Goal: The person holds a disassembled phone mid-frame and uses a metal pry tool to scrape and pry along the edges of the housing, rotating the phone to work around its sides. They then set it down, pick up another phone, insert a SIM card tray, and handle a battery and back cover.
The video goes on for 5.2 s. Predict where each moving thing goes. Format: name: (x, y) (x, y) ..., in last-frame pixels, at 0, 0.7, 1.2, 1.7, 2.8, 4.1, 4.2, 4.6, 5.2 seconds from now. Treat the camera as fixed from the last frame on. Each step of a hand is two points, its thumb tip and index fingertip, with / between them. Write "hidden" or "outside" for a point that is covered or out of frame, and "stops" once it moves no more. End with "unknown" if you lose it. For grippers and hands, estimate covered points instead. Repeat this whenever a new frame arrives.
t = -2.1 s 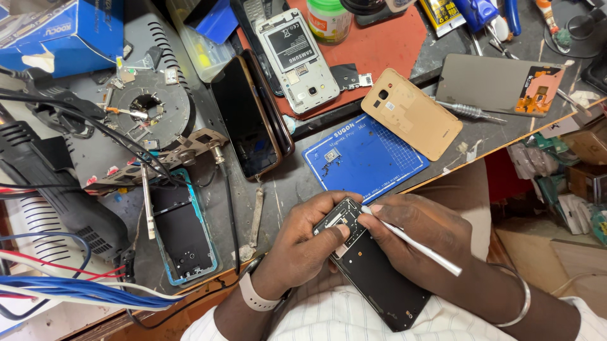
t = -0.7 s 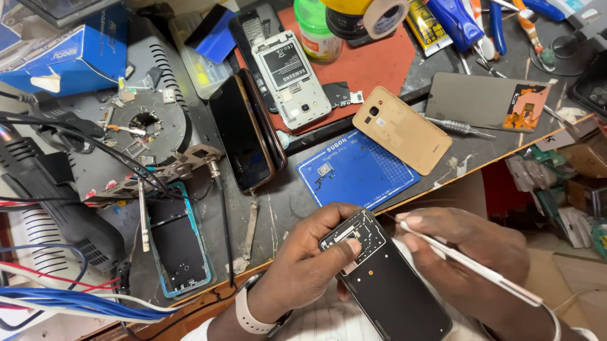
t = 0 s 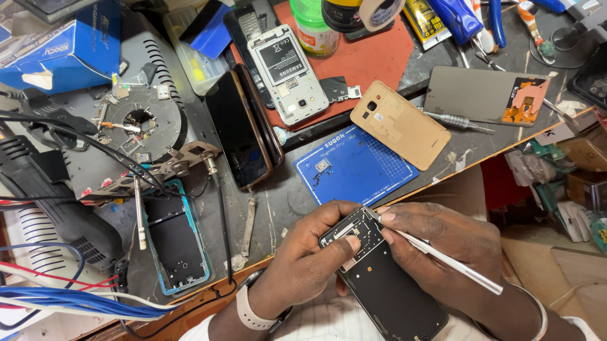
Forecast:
black phone mid-frame: (383, 278) (383, 277) (384, 276) (385, 277) (357, 230) (349, 222) stops
silver metal blade tool: (438, 254) (430, 255) (444, 258) (424, 255) (514, 261) (470, 231) (468, 230) (468, 229) (453, 231)
left hand: (353, 239)/(368, 221) (353, 238)/(368, 221) (356, 237)/(371, 219) (357, 238)/(372, 219) (316, 208)/(323, 185) (314, 213)/(318, 193) (314, 213)/(318, 194) (314, 212)/(319, 194) (315, 215)/(319, 199)
right hand: (388, 235)/(389, 217) (387, 233)/(383, 220) (392, 230)/(390, 214) (382, 242)/(379, 223) (445, 228)/(455, 217) (428, 208)/(437, 196) (426, 210)/(434, 198) (427, 210)/(432, 196) (415, 217)/(418, 203)

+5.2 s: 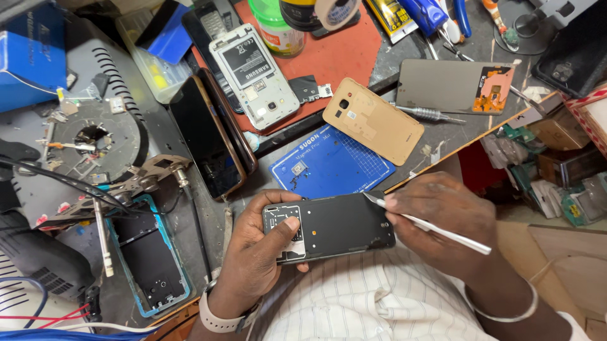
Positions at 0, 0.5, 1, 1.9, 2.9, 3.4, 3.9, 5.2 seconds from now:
black phone mid-frame: (329, 227) (329, 228) (330, 228) (329, 229) (336, 233) (333, 232) (333, 232) (338, 238)
silver metal blade tool: (430, 225) (457, 215) (461, 214) (444, 214) (455, 189) (464, 212) (446, 207) (477, 219)
right hand: (393, 214)/(395, 199) (407, 207)/(408, 196) (419, 209)/(424, 194) (398, 210)/(405, 195) (408, 186)/(413, 173) (423, 209)/(431, 203) (406, 207)/(413, 197) (432, 217)/(441, 203)

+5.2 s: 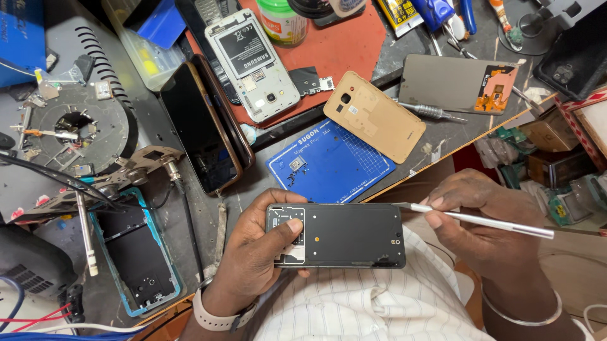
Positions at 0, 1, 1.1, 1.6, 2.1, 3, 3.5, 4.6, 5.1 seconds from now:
black phone mid-frame: (335, 236) (336, 231) (336, 231) (335, 230) (336, 229) (338, 229) (356, 253) (334, 245) (338, 247)
silver metal blade tool: (477, 220) (411, 200) (403, 199) (469, 207) (371, 196) (423, 159) (508, 204) (437, 186) (404, 217)
left hand: (296, 221)/(303, 203) (297, 217)/(304, 202) (297, 217)/(304, 202) (296, 215)/(302, 201) (297, 212)/(304, 198) (297, 215)/(304, 189) (303, 248)/(312, 217) (330, 213)/(349, 216) (335, 217)/(349, 219)
right hand: (431, 216)/(441, 203) (373, 207)/(379, 196) (369, 209)/(373, 195) (425, 208)/(429, 190) (340, 208)/(340, 196) (373, 150)/(370, 139) (477, 204)/(453, 170) (412, 175)/(407, 152) (368, 206)/(373, 191)

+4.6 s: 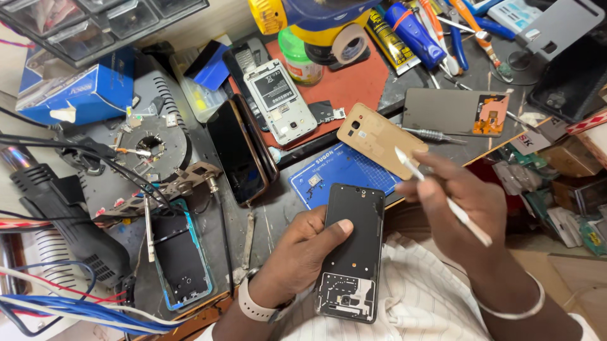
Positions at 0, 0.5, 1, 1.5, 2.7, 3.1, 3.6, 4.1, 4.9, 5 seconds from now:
black phone mid-frame: (351, 253) (355, 256) (355, 256) (352, 266) (348, 270) (335, 285) (339, 290) (341, 285) (331, 229) (319, 222)
silver metal blade tool: (443, 197) (413, 222) (410, 221) (408, 217) (415, 221) (419, 204) (421, 202) (419, 204) (409, 192) (400, 200)
left hand: (347, 222)/(365, 227) (351, 227)/(365, 231) (353, 226)/(366, 234) (356, 234)/(368, 244) (352, 240)/(362, 248) (345, 257)/(359, 261) (348, 263)/(363, 269) (349, 256)/(363, 266) (268, 293)/(294, 178) (292, 250)/(292, 186)
right hand: (419, 187)/(415, 167) (380, 214)/(382, 199) (378, 212)/(379, 196) (377, 218)/(372, 201) (379, 215)/(380, 203) (390, 218)/(383, 208) (391, 226)/(385, 213) (393, 208)/(390, 203) (383, 200)/(378, 180) (375, 204)/(366, 188)

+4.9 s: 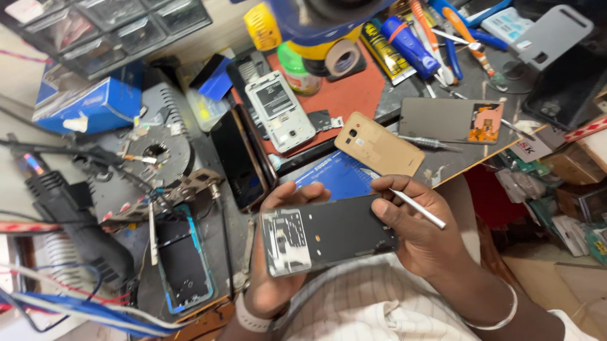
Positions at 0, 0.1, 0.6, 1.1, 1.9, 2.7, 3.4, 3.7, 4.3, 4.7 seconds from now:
black phone mid-frame: (329, 235) (317, 229) (297, 235) (298, 234) (303, 236) (308, 243) (296, 241) (295, 241) (301, 239) (310, 236)
silver metal blade tool: (408, 200) (398, 208) (413, 280) (388, 275) (343, 241) (379, 193) (381, 93) (387, 114) stops
orange and white toothbrush: (427, 36) (427, 36) (427, 36) (427, 36) (427, 36) (427, 36) (427, 36) (427, 36) (456, 28) (430, 213)
left hand: (265, 296)/(293, 185) (289, 254)/(292, 193) (234, 221)/(287, 198) (235, 219)/(293, 203) (242, 207)/(301, 200) (245, 207)/(309, 205) (235, 213)/(298, 210) (233, 216)/(293, 207) (240, 213)/(301, 202) (248, 209)/(311, 203)
right hand: (381, 207)/(376, 188) (373, 211)/(365, 195) (383, 272)/(386, 256) (361, 263)/(365, 255) (325, 233)/(322, 225) (354, 184)/(357, 177) (385, 94)/(403, 90) (454, 58)/(455, 50) (485, 59)/(492, 52) (437, 162)/(445, 139)

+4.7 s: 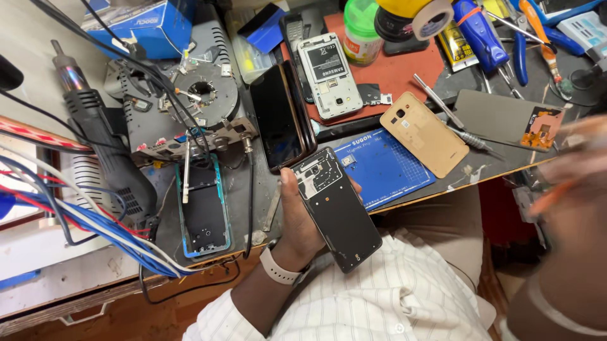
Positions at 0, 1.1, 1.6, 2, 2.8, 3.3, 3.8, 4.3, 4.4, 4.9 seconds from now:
black phone mid-frame: (337, 209) (343, 220) (334, 210) (339, 215) (336, 209) (331, 206) (337, 207) (338, 213) (335, 210) (336, 208)
orange and white toothbrush: (564, 185) (367, 173) (393, 154) (380, 169) (388, 178) (386, 172) (383, 164) (370, 170) (384, 159) (414, 171)
left hand: (278, 171)/(343, 178) (289, 174)/(334, 153) (278, 167)/(332, 146) (285, 177)/(328, 150) (279, 187)/(317, 153) (273, 187)/(306, 149) (277, 184)/(311, 150) (283, 185)/(318, 152) (278, 181)/(318, 150) (283, 186)/(318, 152)
right hand: (500, 155)/(517, 131) (332, 175)/(326, 164) (339, 155)/(334, 142) (341, 165)/(337, 149) (343, 177)/(336, 162) (341, 176)/(335, 160) (339, 163)/(334, 150) (324, 177)/(316, 160) (335, 159)/(330, 146) (356, 165)/(351, 148)

